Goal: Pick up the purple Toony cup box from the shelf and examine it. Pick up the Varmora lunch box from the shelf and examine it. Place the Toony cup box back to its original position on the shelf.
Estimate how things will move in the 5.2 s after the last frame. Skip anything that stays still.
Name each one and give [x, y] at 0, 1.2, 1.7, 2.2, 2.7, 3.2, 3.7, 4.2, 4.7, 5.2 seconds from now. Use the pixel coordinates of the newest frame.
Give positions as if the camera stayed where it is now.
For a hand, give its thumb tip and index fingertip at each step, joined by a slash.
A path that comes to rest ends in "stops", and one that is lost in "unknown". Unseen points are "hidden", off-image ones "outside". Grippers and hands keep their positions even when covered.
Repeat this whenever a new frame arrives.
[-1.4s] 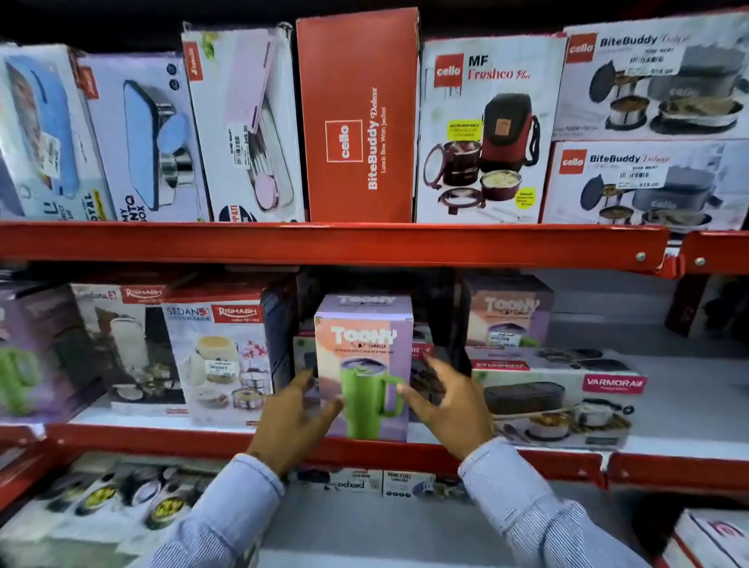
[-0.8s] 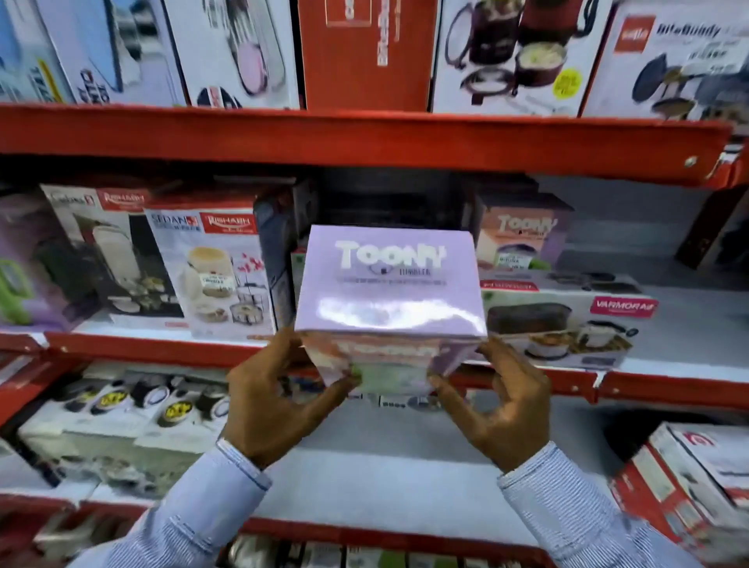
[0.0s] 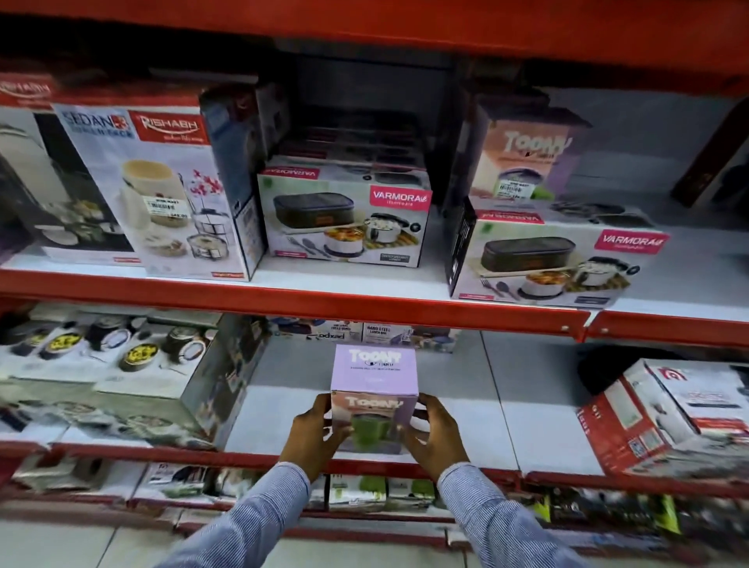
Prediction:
purple Toony cup box: [373, 399] [376, 393] [376, 393] [376, 393] [376, 393] [376, 393] [374, 401] [418, 375] [614, 213] [559, 226]
Varmora lunch box carton: [554, 255] [552, 256] [536, 184] [364, 212] [339, 245] stops
left hand: [351, 430]/[340, 403] [493, 284]/[462, 244] [434, 217]/[417, 184] [274, 232]/[248, 208] [267, 268]/[243, 253] [252, 278]/[226, 246] [353, 433]/[342, 390] [391, 405]/[366, 358] [574, 252]/[526, 186] [544, 232]/[510, 199]
right hand: [399, 426]/[408, 396] [611, 279]/[646, 259] [662, 228]/[668, 196] [467, 245]/[471, 220] [430, 279]/[435, 256] [456, 299]/[458, 277] [406, 429]/[404, 388] [468, 399]/[475, 350] [673, 256]/[684, 202] [605, 233]/[611, 199]

